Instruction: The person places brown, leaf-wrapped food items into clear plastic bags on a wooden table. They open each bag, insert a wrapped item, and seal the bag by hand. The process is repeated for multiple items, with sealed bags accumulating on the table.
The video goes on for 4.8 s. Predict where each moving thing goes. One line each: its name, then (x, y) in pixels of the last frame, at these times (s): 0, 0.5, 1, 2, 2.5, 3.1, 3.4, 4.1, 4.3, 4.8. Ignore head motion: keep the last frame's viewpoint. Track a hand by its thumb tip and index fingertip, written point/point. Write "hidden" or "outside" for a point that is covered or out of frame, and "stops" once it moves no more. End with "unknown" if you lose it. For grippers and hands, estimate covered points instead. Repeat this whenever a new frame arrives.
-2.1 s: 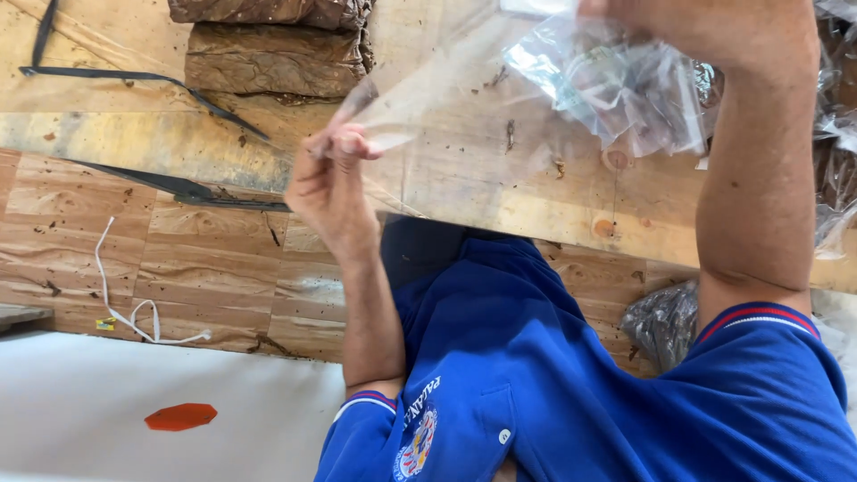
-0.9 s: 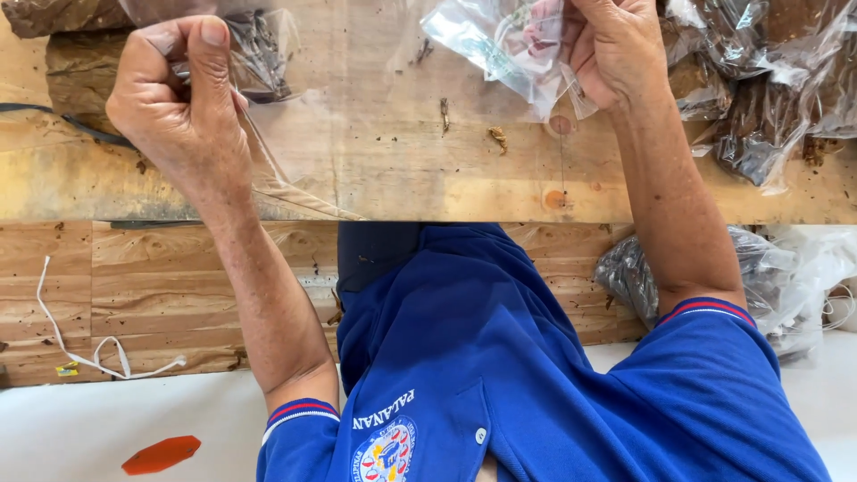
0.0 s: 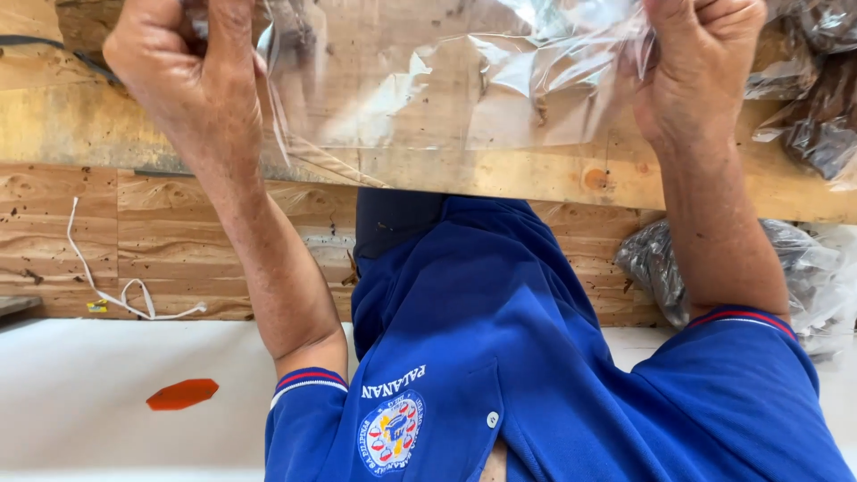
clear plastic bag: (449, 74) (460, 106) (439, 138) (389, 107) (404, 85) (415, 87) (424, 86) (421, 77) (434, 81) (437, 96)
right hand: outside/(656, 33) (581, 109)/(582, 112) (483, 230)/(502, 230) (506, 229)/(520, 213) (518, 175)/(515, 168) (499, 184)/(528, 196) (519, 159)/(532, 161) (505, 173)/(511, 169) (495, 181)/(507, 170) (502, 229)/(494, 224)

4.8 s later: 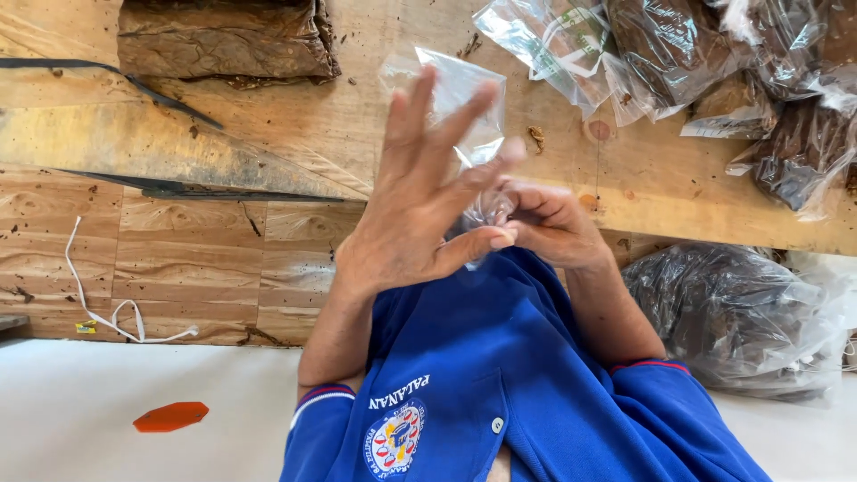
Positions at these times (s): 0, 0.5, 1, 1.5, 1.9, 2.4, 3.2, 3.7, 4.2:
clear plastic bag: (455, 114) (459, 113) (442, 90) (445, 89) (466, 92) (464, 106) (495, 112) (488, 120) (483, 139)
left hand: (512, 238)/(503, 147) (494, 161)/(482, 163) (504, 155)/(502, 150) (517, 174)/(496, 176) (512, 168)/(494, 171) (504, 152)/(481, 162) (517, 243)/(487, 210) (499, 191)/(489, 187) (384, 154)/(395, 156)
right hand: (509, 232)/(502, 229) (500, 235)/(511, 201) (537, 213)/(535, 155) (504, 196)/(525, 192) (530, 188)/(527, 200) (554, 184)/(549, 209) (527, 202)/(536, 203) (532, 211)/(526, 206) (577, 188)/(566, 179)

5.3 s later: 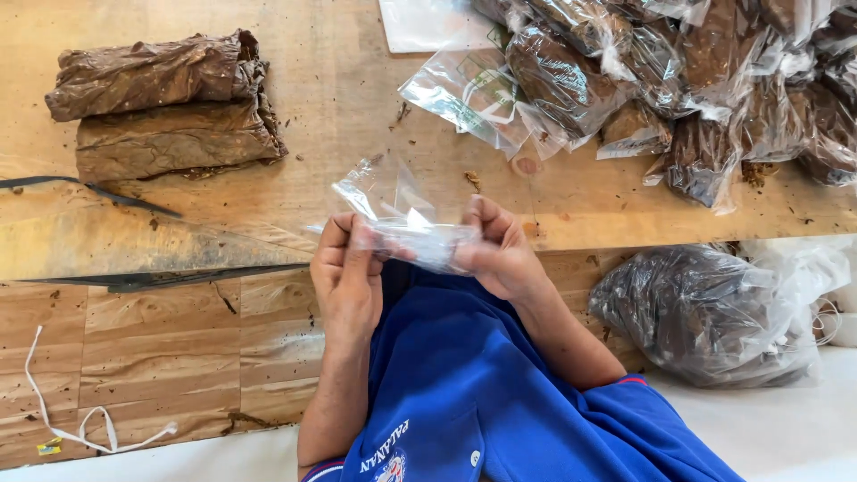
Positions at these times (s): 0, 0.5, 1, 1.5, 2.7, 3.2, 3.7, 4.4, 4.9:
clear plastic bag: (402, 217) (474, 227) (477, 234) (472, 162) (410, 78) (416, 12) (373, 6) (370, 51) (378, 66)
left hand: (369, 222)/(377, 227) (491, 278)/(489, 265) (421, 236)/(439, 241) (486, 226)/(509, 205) (408, 87)/(436, 95) (477, 116)/(492, 128) (441, 114)/(434, 74) (323, 104)/(340, 56) (187, 56)/(210, 25)
right hand: (456, 252)/(477, 233) (499, 180)/(508, 186) (552, 230)/(556, 214) (541, 167)/(540, 149) (414, 56)/(390, 5) outside outside (380, 125)/(360, 103) (410, 62)/(410, 48)

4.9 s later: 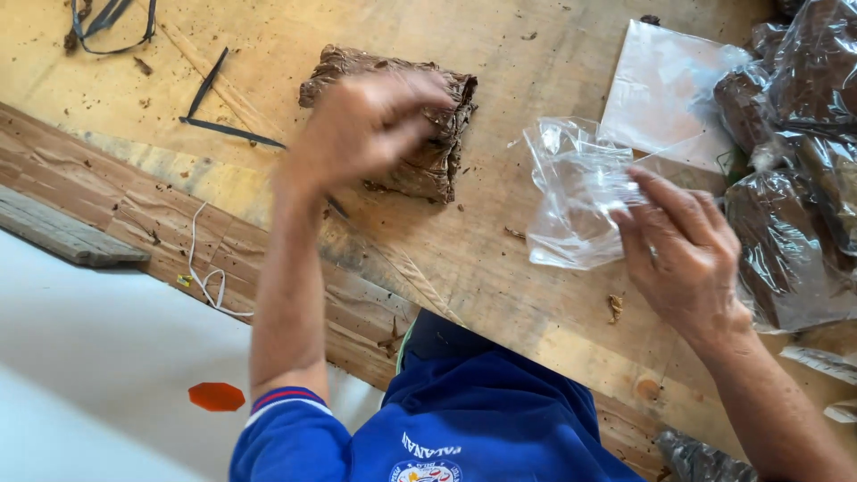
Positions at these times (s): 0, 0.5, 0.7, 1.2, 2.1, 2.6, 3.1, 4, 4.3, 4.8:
clear plastic bag: (583, 194) (664, 173) (651, 175) (651, 156) (658, 137) (679, 165) (687, 175) (624, 132) (596, 148) (605, 150)
brown leaf-wrapped bundle: (391, 96) (391, 105) (393, 97) (459, 132) (520, 237) (549, 257) (551, 269) (566, 226) (562, 219) (574, 229)
left hand: (422, 128)/(455, 114) (388, 108)/(406, 73) (390, 104)/(398, 60) (432, 156)/(476, 90) (536, 214)/(546, 188) (568, 249)/(583, 195) (562, 258)/(574, 219) (554, 234)/(548, 196) (553, 228)/(536, 196) (538, 210)/(543, 173)
right hand: (618, 205)/(627, 195) (707, 193)/(715, 154) (655, 224)/(660, 192) (660, 180)/(662, 137) (663, 226)/(614, 191) (598, 211)/(621, 164) (604, 183)/(591, 173) (598, 255)/(623, 236) (572, 292)/(598, 266) (585, 284)/(624, 277)

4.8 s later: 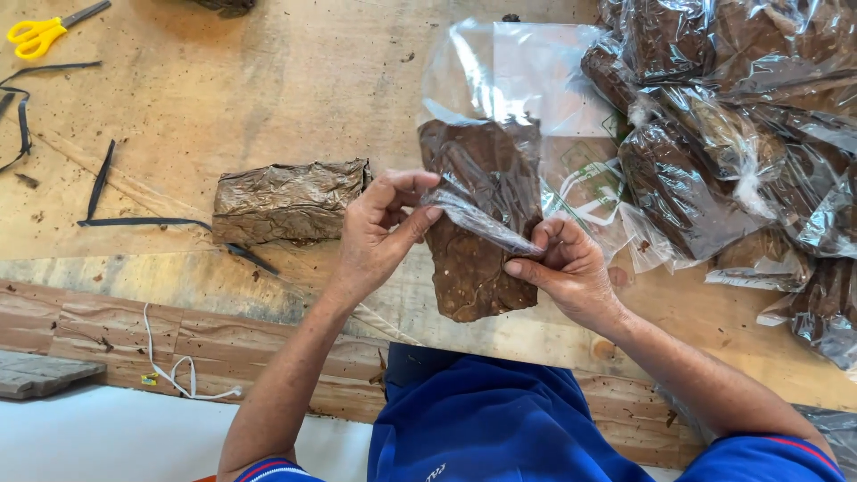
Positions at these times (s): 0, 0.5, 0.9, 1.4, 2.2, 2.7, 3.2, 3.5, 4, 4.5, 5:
clear plastic bag: (482, 141) (492, 151) (483, 162) (467, 153) (479, 139) (474, 172) (504, 195) (558, 261) (600, 291) (552, 284) (580, 185)
brown leaf-wrapped bundle: (482, 218) (496, 179) (486, 176) (467, 150) (421, 200) (462, 213) (532, 231) (566, 287) (580, 328) (540, 303) (522, 238)
left hand: (438, 211)/(431, 177) (460, 263)/(460, 261) (477, 268)/(448, 264) (431, 196)/(411, 201) (457, 9)/outside (489, 138)/(455, 124) (503, 192)/(508, 177) (529, 254)/(539, 190) (639, 230)/(692, 216) (638, 176)/(668, 113) (517, 246)/(522, 215)
right hand: (509, 265)/(540, 248) (519, 216)/(552, 220) (513, 197)/(537, 204) (513, 187)/(524, 192) (518, 185)/(497, 136) (490, 164)/(508, 105) (517, 196)/(527, 114) (536, 233)/(499, 162) (543, 311)/(509, 249) (499, 274)/(480, 259) (563, 157)/(553, 168)

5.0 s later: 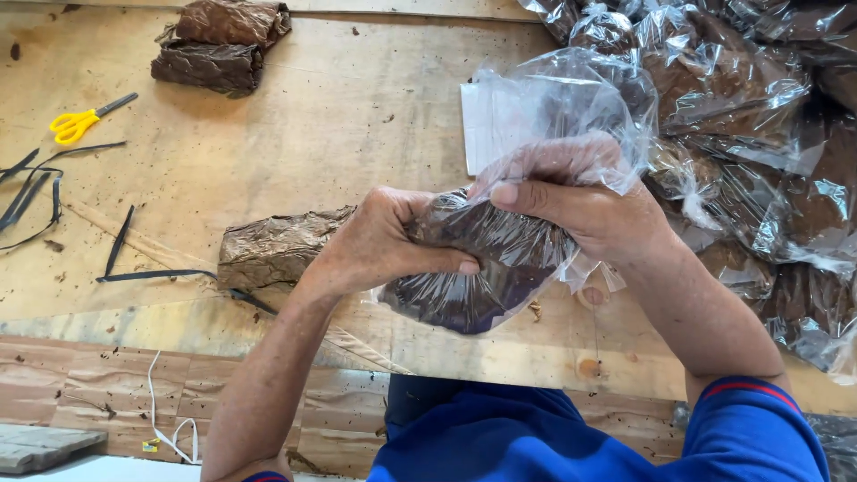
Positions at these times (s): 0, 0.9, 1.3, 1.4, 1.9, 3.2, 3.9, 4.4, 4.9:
clear plastic bag: (516, 214) (463, 275) (465, 296) (459, 282) (465, 286) (521, 283) (494, 196) (493, 182) (463, 159)
brown leaf-wrapped bundle: (475, 261) (455, 297) (459, 321) (453, 304) (466, 299) (518, 295) (491, 206) (485, 196) (455, 170)
left hand: (474, 269)/(478, 244) (556, 229)/(550, 212) (496, 143)/(486, 157) (486, 148)/(479, 163) (450, 202)/(458, 198) (529, 236)/(533, 233) (485, 168)/(489, 146) (496, 185)/(485, 166) (456, 172)/(465, 164)
right hand: (494, 193)/(490, 202) (457, 277)/(435, 229) (443, 278)/(446, 266) (442, 272)/(424, 259) (440, 291)/(461, 291) (543, 280)/(505, 290) (507, 158)/(504, 148) (494, 161)/(478, 150) (471, 168)/(470, 156)

